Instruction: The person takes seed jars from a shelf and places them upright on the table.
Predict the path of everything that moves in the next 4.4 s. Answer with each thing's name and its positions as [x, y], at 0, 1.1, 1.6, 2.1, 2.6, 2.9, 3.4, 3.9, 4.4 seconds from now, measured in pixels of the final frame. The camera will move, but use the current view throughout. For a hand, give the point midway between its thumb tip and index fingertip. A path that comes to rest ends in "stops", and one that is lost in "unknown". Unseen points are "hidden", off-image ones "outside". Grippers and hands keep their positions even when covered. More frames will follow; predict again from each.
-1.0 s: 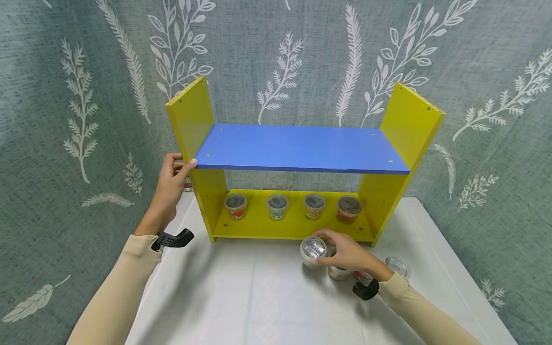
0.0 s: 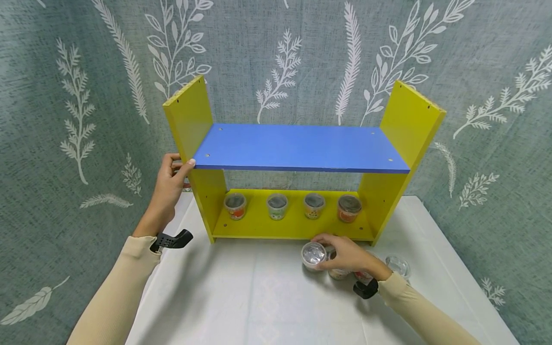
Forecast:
right hand: [306, 253] [309, 252] [320, 230] [331, 212] [337, 205] [338, 201] [339, 199] [338, 206] [338, 208]

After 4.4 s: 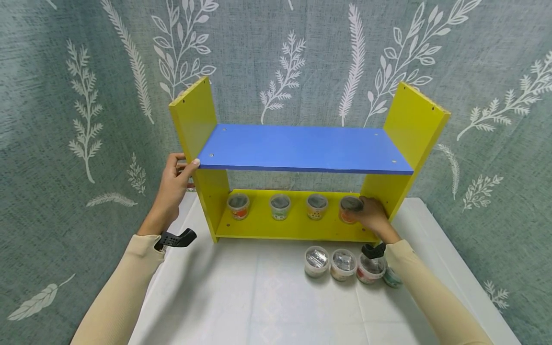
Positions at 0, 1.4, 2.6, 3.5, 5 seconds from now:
reddish-brown seed jar: [350, 210] [346, 211] [326, 216] [304, 230] [285, 252]
right hand: [341, 209] [334, 211] [316, 213] [295, 225] [277, 249]

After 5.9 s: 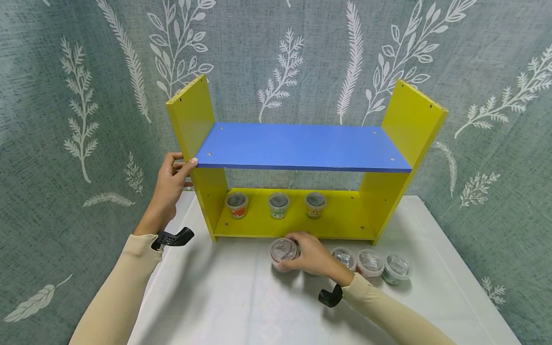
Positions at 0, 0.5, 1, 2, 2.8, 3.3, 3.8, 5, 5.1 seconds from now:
right hand: [275, 250] [275, 252] [277, 253] [287, 228] [302, 202] [308, 197] [308, 194] [308, 199] [308, 199]

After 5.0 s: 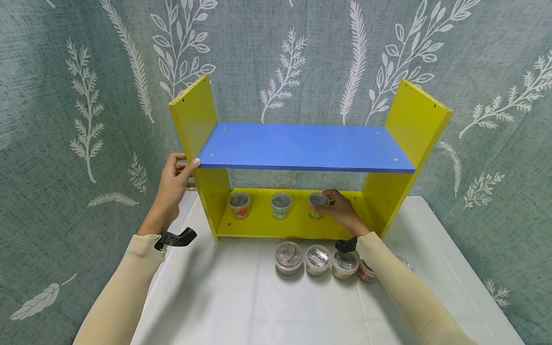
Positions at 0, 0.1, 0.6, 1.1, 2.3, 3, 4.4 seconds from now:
beige-label seed jar: [318, 205] [318, 205] [320, 206] [318, 208] [302, 218] [288, 225] [264, 245]
right hand: [311, 199] [311, 200] [311, 201] [310, 204] [293, 212] [279, 220] [256, 241]

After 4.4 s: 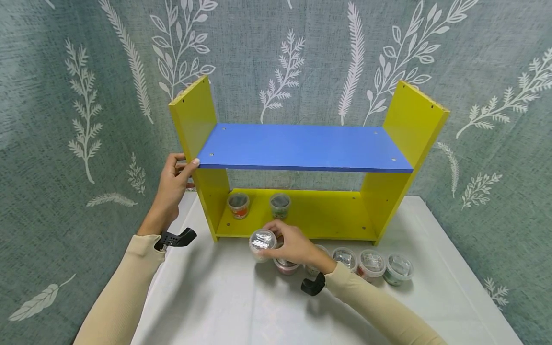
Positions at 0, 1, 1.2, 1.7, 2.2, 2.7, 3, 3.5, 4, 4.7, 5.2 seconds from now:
beige-label seed jar: [263, 244] [257, 255] stops
right hand: [255, 241] [247, 252] [248, 254] [249, 254] [251, 245] [260, 225] [265, 215] [273, 201] stops

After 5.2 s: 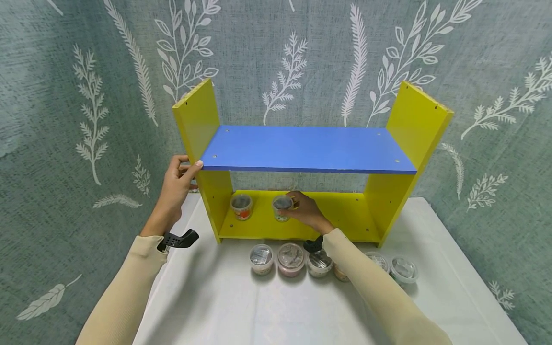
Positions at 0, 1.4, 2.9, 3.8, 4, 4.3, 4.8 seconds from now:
pale green-label seed jar: [282, 208] [280, 213] [263, 222] [248, 232] [244, 235] [241, 240] [235, 247]
right hand: [275, 203] [272, 209] [256, 219] [241, 229] [238, 232] [235, 236] [229, 244]

